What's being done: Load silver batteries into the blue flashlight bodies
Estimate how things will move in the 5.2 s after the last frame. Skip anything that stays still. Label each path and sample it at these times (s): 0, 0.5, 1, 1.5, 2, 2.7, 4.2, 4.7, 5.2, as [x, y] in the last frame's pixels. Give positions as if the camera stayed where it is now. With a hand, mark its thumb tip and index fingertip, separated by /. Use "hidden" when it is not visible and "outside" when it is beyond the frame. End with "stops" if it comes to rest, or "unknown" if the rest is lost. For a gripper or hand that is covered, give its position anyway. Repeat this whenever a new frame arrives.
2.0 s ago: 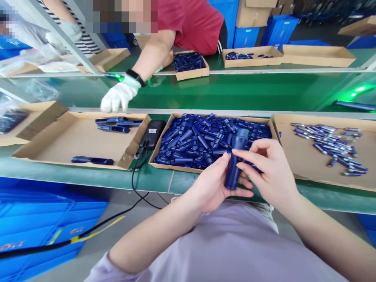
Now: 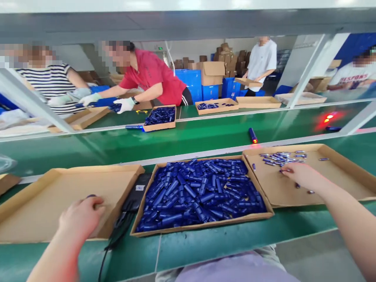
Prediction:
blue flashlight: [92, 198] [179, 169] [230, 228] [228, 232] [226, 232] [234, 238] hidden hidden outside
silver battery: hidden hidden hidden [236, 198] [221, 199] [233, 190] hidden hidden hidden
smartphone in a light case: hidden hidden hidden hidden hidden hidden hidden outside [83, 179]
left hand: [105, 205]/[103, 205] [152, 171]/[135, 156] [214, 190]/[215, 184] [211, 192]/[219, 186] [214, 193]/[221, 186] [228, 207]/[234, 203] unknown
right hand: [282, 168]/[280, 173] [261, 169]/[260, 172] [262, 168]/[267, 168] [243, 192]/[241, 192] [227, 205]/[229, 210] [241, 193]/[239, 191] [135, 190]/[135, 192] outside [81, 166]/[117, 155]

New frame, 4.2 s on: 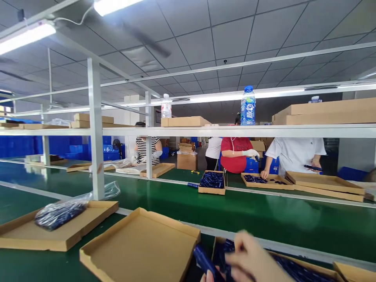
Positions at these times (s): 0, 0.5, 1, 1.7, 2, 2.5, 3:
blue flashlight: hidden hidden [171, 281] outside [176, 279] [182, 277] [186, 273]
smartphone in a light case: hidden [210, 127] [215, 221] outside outside outside outside
right hand: [234, 248]/[234, 251] [210, 131]/[212, 128] [227, 211]/[231, 209] outside outside outside/[224, 272] outside/[228, 267]

